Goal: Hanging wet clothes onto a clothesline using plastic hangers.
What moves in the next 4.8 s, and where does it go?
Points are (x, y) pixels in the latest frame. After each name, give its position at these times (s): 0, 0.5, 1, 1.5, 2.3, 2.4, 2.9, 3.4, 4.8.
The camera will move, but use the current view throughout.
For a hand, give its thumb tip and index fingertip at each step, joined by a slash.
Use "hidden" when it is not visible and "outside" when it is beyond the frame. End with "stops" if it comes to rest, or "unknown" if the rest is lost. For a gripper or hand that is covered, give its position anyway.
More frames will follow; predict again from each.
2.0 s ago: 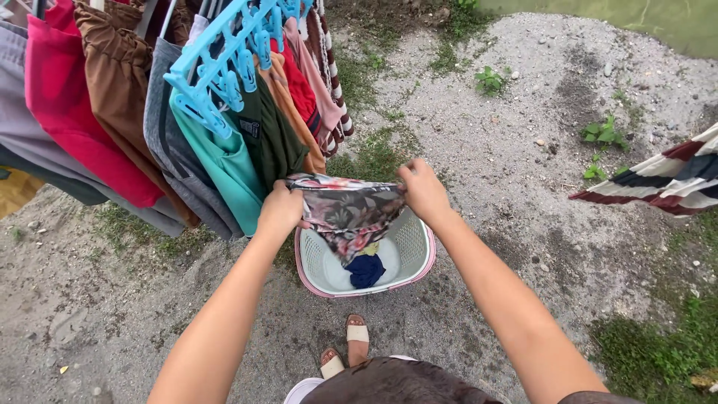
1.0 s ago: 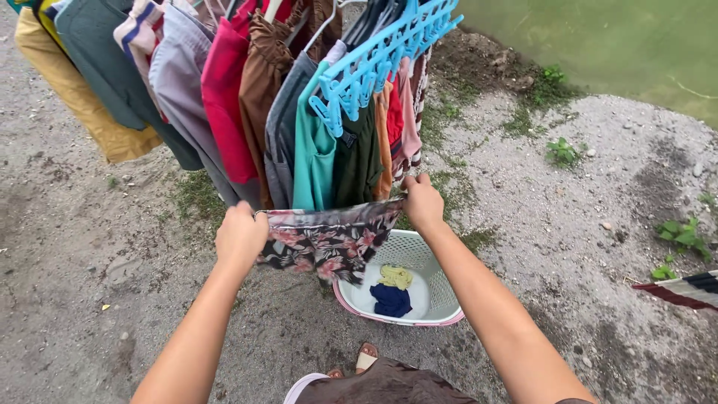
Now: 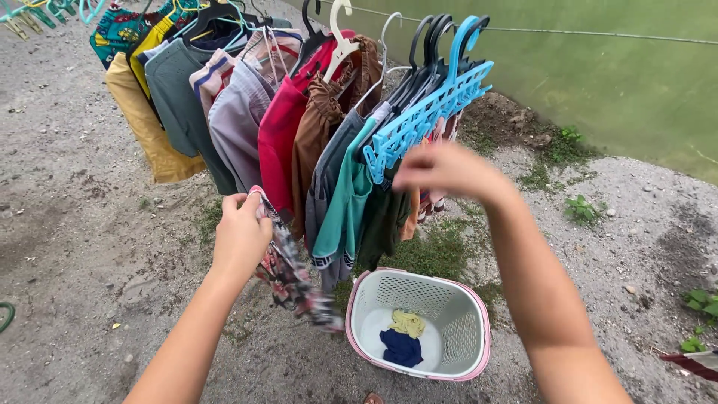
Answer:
black floral shorts: (286, 269) (244, 228) (268, 234) (263, 240) (259, 247) (260, 246) (260, 238) (252, 255) (270, 291)
black plastic hanger: (424, 70) (414, 75) (402, 84) (396, 100) (412, 90) (411, 91) (308, 93) (256, 130) (252, 266)
blue clip hanger: (430, 112) (430, 112) (430, 112) (425, 127) (484, 150) (483, 149) (449, 129) stops
left hand: (264, 218)/(258, 196) (218, 179)/(206, 146) (236, 183)/(230, 150) (244, 190)/(238, 158) (241, 197)/(239, 169) (238, 197)/(235, 167) (241, 200)/(235, 160) (219, 194)/(210, 150) (238, 271)/(229, 262)
right hand: (397, 185)/(403, 186) (422, 59)/(452, 16) (390, 57)/(410, 15) (404, 39)/(431, 9) (440, 34)/(469, 9) (443, 32)/(467, 12) (377, 50)/(375, 75) (334, 129)/(336, 146) (241, 234)/(268, 208)

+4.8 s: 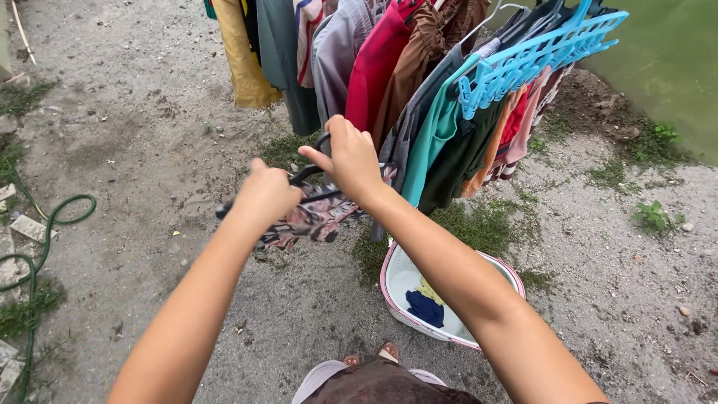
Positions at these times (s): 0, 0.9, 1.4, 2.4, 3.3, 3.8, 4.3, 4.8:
black floral shorts: (316, 213) (259, 227) (218, 184) (156, 46) (188, 26) outside outside outside
black plastic hanger: (305, 185) (250, 170) (184, 101) outside outside outside outside outside
left hand: (291, 188)/(283, 179) (236, 200)/(238, 208) (186, 124)/(192, 129) outside outside outside outside outside
right hand: (302, 152)/(330, 132) (341, 186)/(340, 166) (313, 144)/(311, 128) outside outside outside outside outside

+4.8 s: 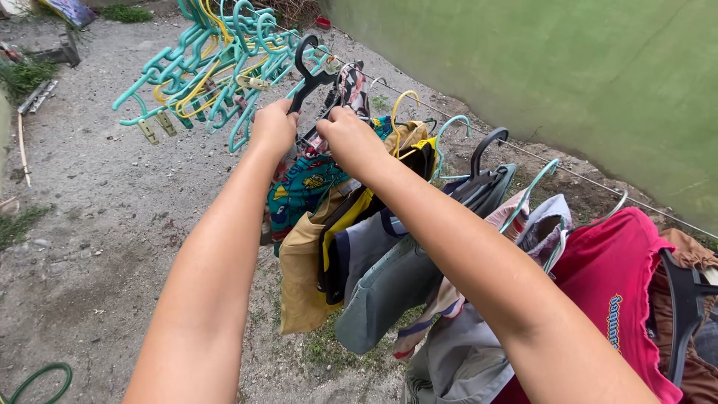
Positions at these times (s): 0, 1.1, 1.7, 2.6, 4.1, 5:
black floral shorts: (337, 103) (266, 185) (266, 185) hidden hidden hidden
black plastic hanger: (312, 81) (337, 120) hidden hidden hidden hidden
teal patterned shorts on a hanger: (305, 185) (372, 249) (372, 249) hidden hidden hidden
left hand: (295, 114)/(295, 109) (374, 178)/(372, 174) outside outside outside outside
right hand: (334, 141)/(325, 134) (434, 283)/(428, 272) outside outside outside outside

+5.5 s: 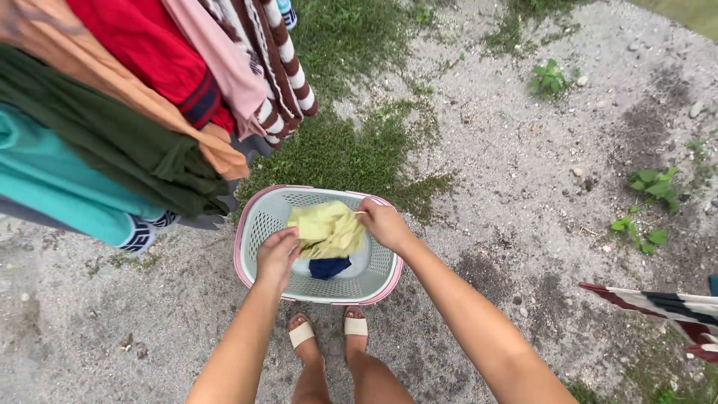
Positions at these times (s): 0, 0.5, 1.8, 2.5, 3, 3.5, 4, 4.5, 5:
yellow printed shirt: (328, 229) (322, 223) (276, 254) (303, 254) (307, 250) (290, 264) (303, 252) (286, 261) (290, 255)
left hand: (295, 234)/(296, 230) (240, 246)/(236, 247) (229, 216)/(251, 222) (250, 273)/(228, 248) (248, 256)/(256, 241) (239, 262)/(242, 259) (263, 283)/(251, 252) (219, 238)/(240, 237) (238, 281)/(247, 249)
right hand: (357, 218)/(361, 214) (396, 180)/(395, 185) (278, 235)/(286, 244) (350, 203)/(353, 193) (352, 214)/(351, 214) (331, 257)/(336, 215) (363, 209)/(348, 211) (333, 276)/(328, 234) (355, 212)/(334, 212)

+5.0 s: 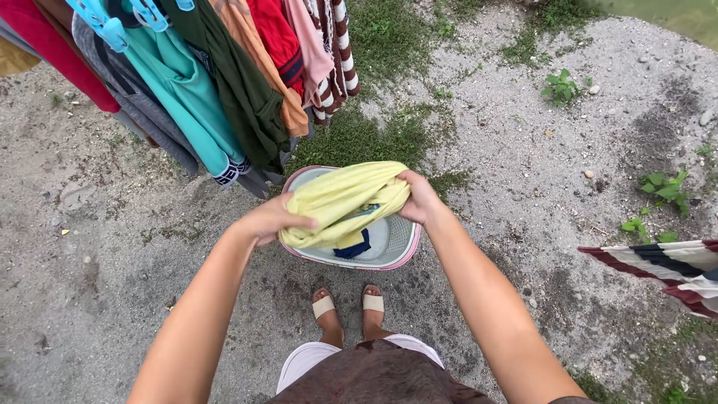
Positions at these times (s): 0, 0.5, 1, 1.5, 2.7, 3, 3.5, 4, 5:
yellow printed shirt: (346, 202) (340, 200) (324, 195) (313, 205) (364, 193) (340, 211) (340, 207) (323, 197) (300, 171)
left hand: (309, 214)/(312, 196) (289, 186)/(309, 182) (325, 182)/(336, 186) (301, 199)/(322, 184) (327, 160)/(332, 170) (329, 170)/(339, 187) (322, 175)/(335, 183) (326, 177)/(326, 149) (237, 132)/(210, 126)
right hand: (396, 173)/(378, 175) (385, 193)/(379, 189) (350, 196)/(346, 200) (353, 185)/(356, 186) (364, 180)/(338, 164) (356, 186)/(336, 175) (356, 186)/(338, 166) (354, 183)/(345, 183) (378, 108)/(386, 100)

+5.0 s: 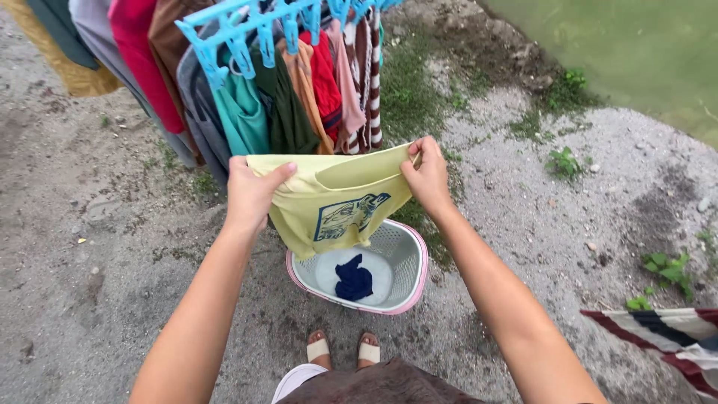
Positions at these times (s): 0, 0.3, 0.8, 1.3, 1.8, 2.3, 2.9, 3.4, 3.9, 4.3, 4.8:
yellow printed shirt: (334, 202) (318, 209) (278, 222) (273, 221) (286, 210) (276, 218) (180, 192) (220, 209) (271, 192) (295, 190) (302, 210)
blue clip hanger: (280, 25) (280, 25) (280, 25) (280, 25) (280, 25) (280, 25) (303, 31) (358, 42) (404, 43) (408, 38) (400, 37)
thin pale wire hanger: hidden hidden hidden hidden hidden hidden hidden (293, 37) (309, 33) (319, 35) (316, 26)
left hand: (290, 162)/(268, 156) (242, 159)/(218, 138) (189, 164)/(194, 155) (174, 165)/(180, 156) (192, 172)/(198, 167) (192, 160)/(199, 151) (123, 135)/(123, 121) (150, 129)/(150, 116) (271, 103)/(274, 106) (304, 103)/(298, 124) (313, 98)/(306, 114)
right hand: (407, 159)/(415, 153) (371, 155)/(374, 160) (329, 182)/(340, 183) (339, 190)/(343, 180) (345, 172)/(348, 166) (353, 172)/(351, 161) (292, 1)/(301, 2) (338, 13)/(343, 17) (367, 13)/(385, 27) (365, 12)/(384, 25) (359, 18)/(378, 21)

